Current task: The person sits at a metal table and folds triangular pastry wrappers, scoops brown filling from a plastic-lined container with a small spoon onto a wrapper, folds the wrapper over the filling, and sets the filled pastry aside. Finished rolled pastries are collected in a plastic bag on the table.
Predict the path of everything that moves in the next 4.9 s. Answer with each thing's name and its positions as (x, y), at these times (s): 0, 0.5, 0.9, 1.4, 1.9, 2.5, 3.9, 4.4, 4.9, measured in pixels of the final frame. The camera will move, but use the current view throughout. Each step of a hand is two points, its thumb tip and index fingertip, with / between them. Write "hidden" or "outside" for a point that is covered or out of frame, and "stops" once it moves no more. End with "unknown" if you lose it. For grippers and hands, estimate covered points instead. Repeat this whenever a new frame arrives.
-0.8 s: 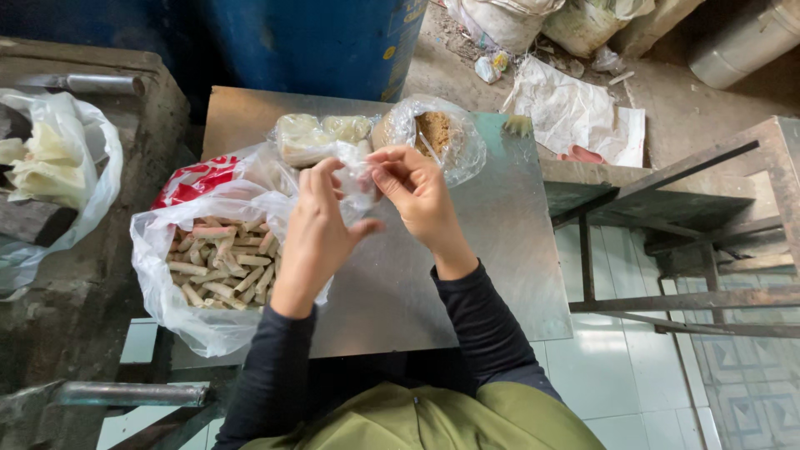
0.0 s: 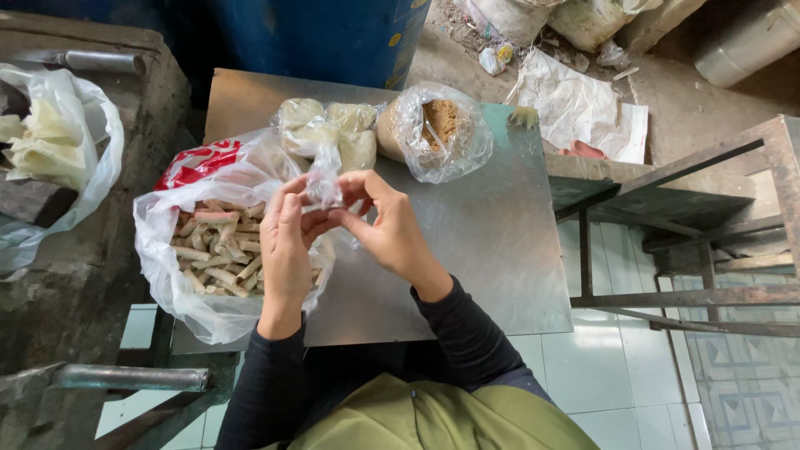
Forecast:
clear plastic bag of pastry wrappers: (325, 144) (327, 150) (329, 152) (330, 157) (340, 151) (334, 144) stops
stack of pale pastry wrappers: hidden hidden hidden hidden (436, 226) (508, 241) (473, 215) (452, 215) (452, 224)
left hand: (294, 200)/(310, 183) (301, 192)/(296, 184) (314, 188)/(306, 193) (297, 196)/(290, 199) (353, 169)/(324, 154) (314, 167)/(320, 149) (434, 189)/(474, 202) (450, 221)/(455, 206) (442, 228)/(451, 210)
right hand: (331, 214)/(336, 186) (392, 192)/(389, 193) (376, 220)/(364, 198) (320, 149)/(309, 124) (456, 225)/(443, 202) (529, 241)/(519, 222) (474, 214)/(474, 192) (460, 227)/(461, 220) (530, 173)/(529, 166)

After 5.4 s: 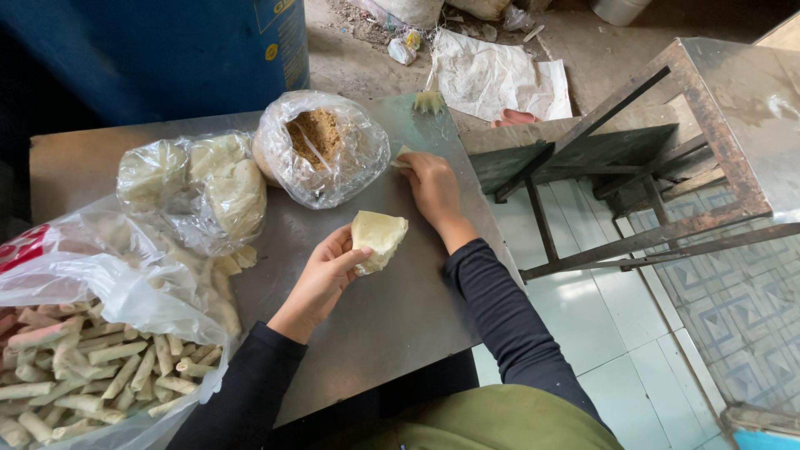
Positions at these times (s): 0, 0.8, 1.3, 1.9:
right hand: (406, 170)/(403, 159) (416, 166)/(402, 159) (411, 172)/(400, 167) (380, 238)/(375, 233)

